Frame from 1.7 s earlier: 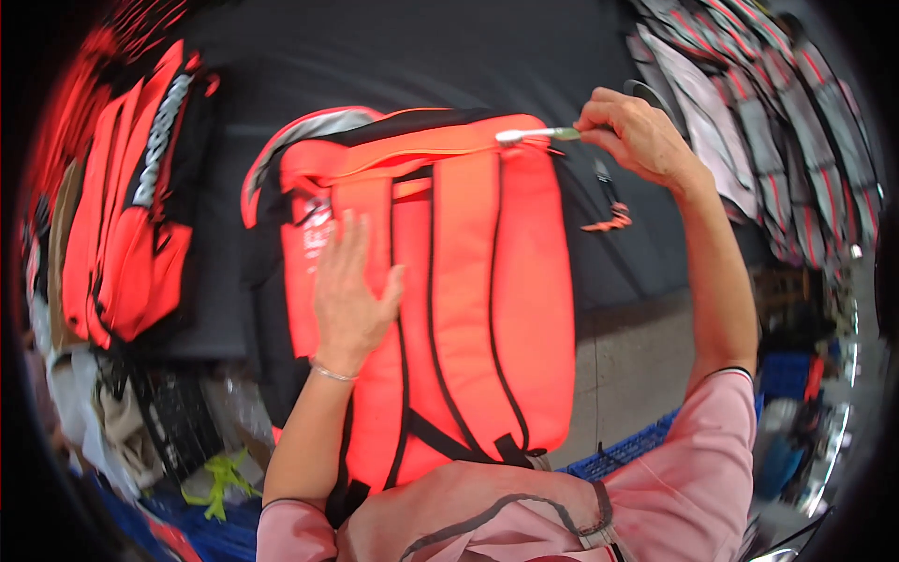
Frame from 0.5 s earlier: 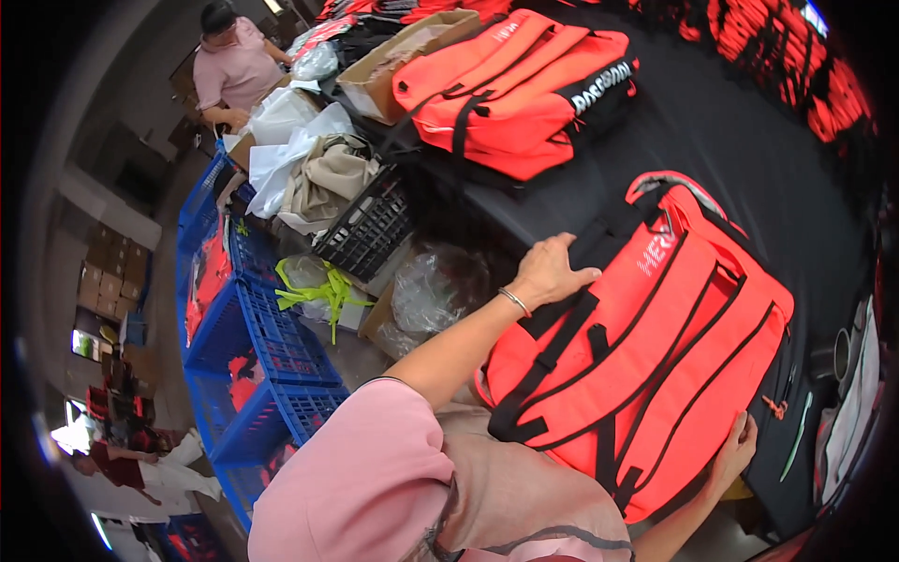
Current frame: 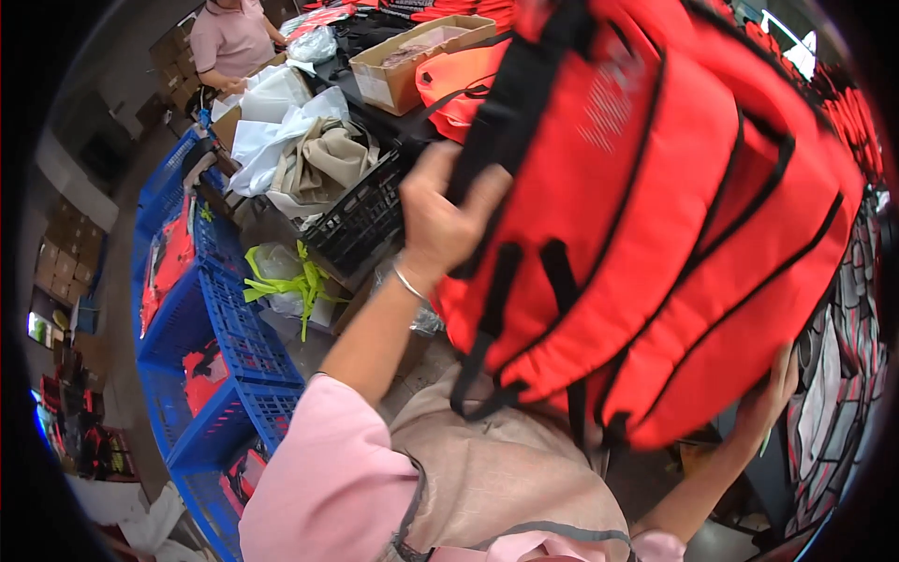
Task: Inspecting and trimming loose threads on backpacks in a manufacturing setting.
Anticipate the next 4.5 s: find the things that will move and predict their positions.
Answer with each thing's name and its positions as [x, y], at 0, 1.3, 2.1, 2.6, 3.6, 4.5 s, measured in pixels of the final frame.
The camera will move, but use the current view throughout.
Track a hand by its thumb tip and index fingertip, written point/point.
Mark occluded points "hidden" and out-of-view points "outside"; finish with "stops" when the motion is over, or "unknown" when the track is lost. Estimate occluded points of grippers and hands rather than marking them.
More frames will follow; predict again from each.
neon red backpack: [653, 225] [610, 304] [630, 314] [623, 313] [680, 209] [526, 91]
left hand: [504, 170]/[479, 154] [525, 214]/[509, 193] [484, 325]/[491, 314] [469, 298]/[479, 314] [638, 83]/[646, 81] [432, 73]/[433, 72]
right hand: [783, 344]/[778, 328] [721, 357]/[734, 359] [669, 276]/[689, 261] [687, 337]/[720, 337] [761, 282]/[754, 297] [615, 100]/[645, 101]

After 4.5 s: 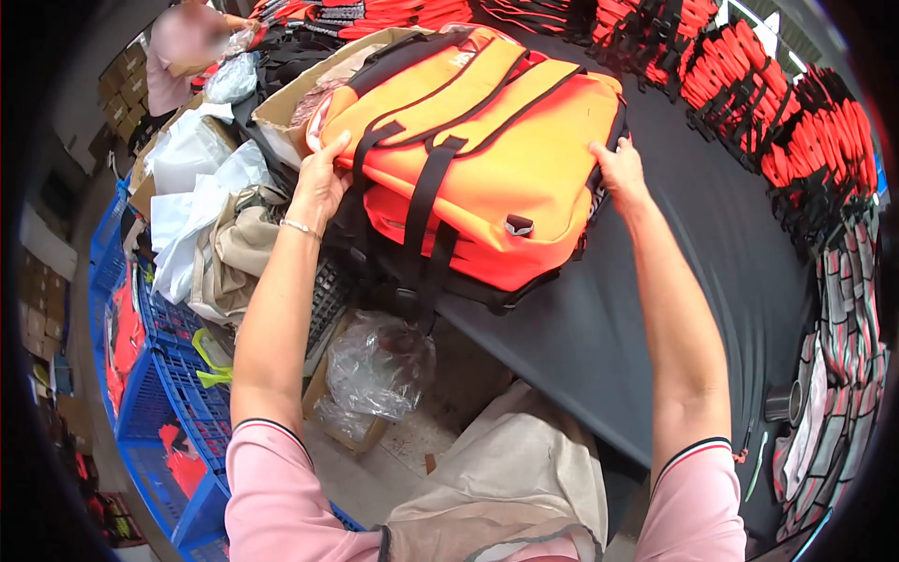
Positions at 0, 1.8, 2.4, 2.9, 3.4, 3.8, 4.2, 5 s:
neon red backpack: [471, 140] [457, 112] stops
pink and grey bag: [804, 429] [804, 419] [829, 414] hidden [796, 312] [684, 306] [686, 333] [686, 380]
left hand: [344, 133]/[348, 128] [312, 247]/[308, 230] [339, 299]/[341, 285] [487, 375]/[496, 353] [565, 247]/[605, 270] [511, 313]/[530, 301] [560, 359]/[559, 357] [578, 469]/[574, 469]
right hand: [587, 144]/[621, 136] [772, 434]/[784, 434] unknown

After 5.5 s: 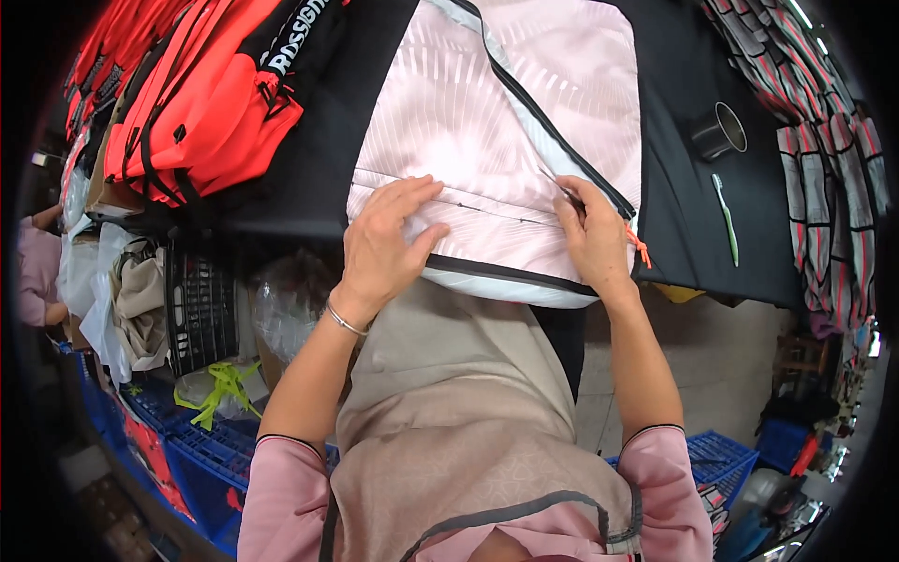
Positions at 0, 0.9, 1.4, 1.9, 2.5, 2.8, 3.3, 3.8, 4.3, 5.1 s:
pink and grey bag: [506, 148] [507, 151] [458, 31] outside [530, 26] [490, 68] [491, 143] [506, 163] [483, 187] [499, 197]
thread snips with orange cord: [573, 200] [565, 270] [643, 8] [750, 23] [699, 29] [686, 31] [588, 272] [510, 242] [444, 219] [409, 227]
left hand: [439, 224]/[437, 186] [484, 288]/[485, 280] [596, 188]/[517, 89] [492, 67]/[482, 23] [367, 57]/[376, 68] [402, 193]/[389, 166] [385, 171]/[363, 153] [385, 217]/[366, 212] [261, 230]/[341, 215] [370, 230]/[389, 213]
right hand: [558, 202]/[563, 183] [560, 275]/[556, 255] [544, 44]/[553, 49] [542, 84]/outside outside [576, 47]/[565, 24] [555, 291]/[542, 232] [544, 78]/[544, 80] [428, 226]/[428, 217] [434, 230]/[439, 205]

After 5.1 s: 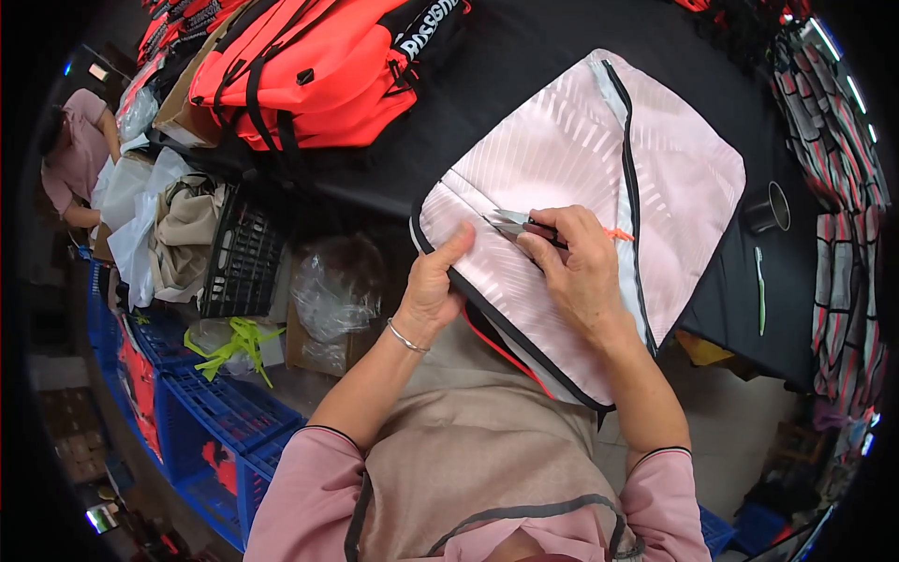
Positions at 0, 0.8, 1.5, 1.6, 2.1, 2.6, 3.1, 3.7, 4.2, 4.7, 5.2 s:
pink and grey bag: [583, 225] [577, 225] [574, 225] [575, 227] [559, 222] [572, 226] [566, 208] [580, 221] [588, 227] stops
thread snips with orange cord: [523, 226] [517, 226] [516, 230] [518, 233] [509, 224] [566, 218] [616, 213] [607, 293] [601, 303] [602, 302] [610, 294]
left hand: [465, 224]/[479, 215] [475, 234]/[485, 220] [470, 231]/[485, 224] [472, 234]/[484, 222] [475, 233]/[483, 223] [540, 267]/[515, 242] [524, 268]/[538, 259] [550, 300]/[549, 279] [561, 303]/[566, 294] [560, 304]/[563, 290] [514, 256]/[518, 243]
right hand: [528, 238]/[538, 217] [523, 235]/[534, 223] [524, 241]/[533, 226] [526, 242]/[535, 228] [525, 233]/[530, 221] [573, 188]/[579, 173] [589, 214]/[597, 201] [597, 297]/[611, 282] [595, 313]/[615, 306] [598, 312]/[616, 309] [595, 297]/[610, 291]

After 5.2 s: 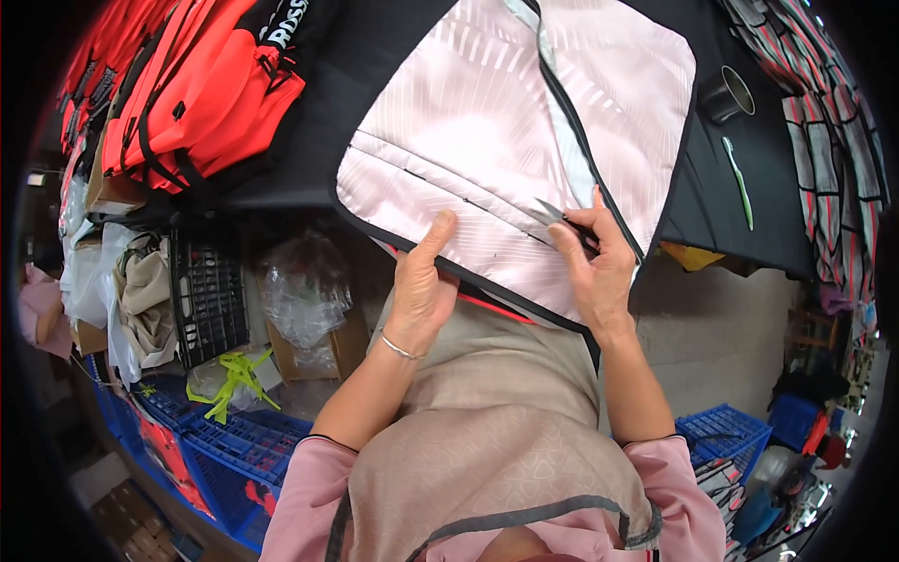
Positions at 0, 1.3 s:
thread snips with orange cord: [565, 222] [511, 212]
left hand: [443, 210]/[449, 194] [454, 215]/[477, 205]
right hand: [549, 230]/[565, 219] [510, 223]/[529, 209]

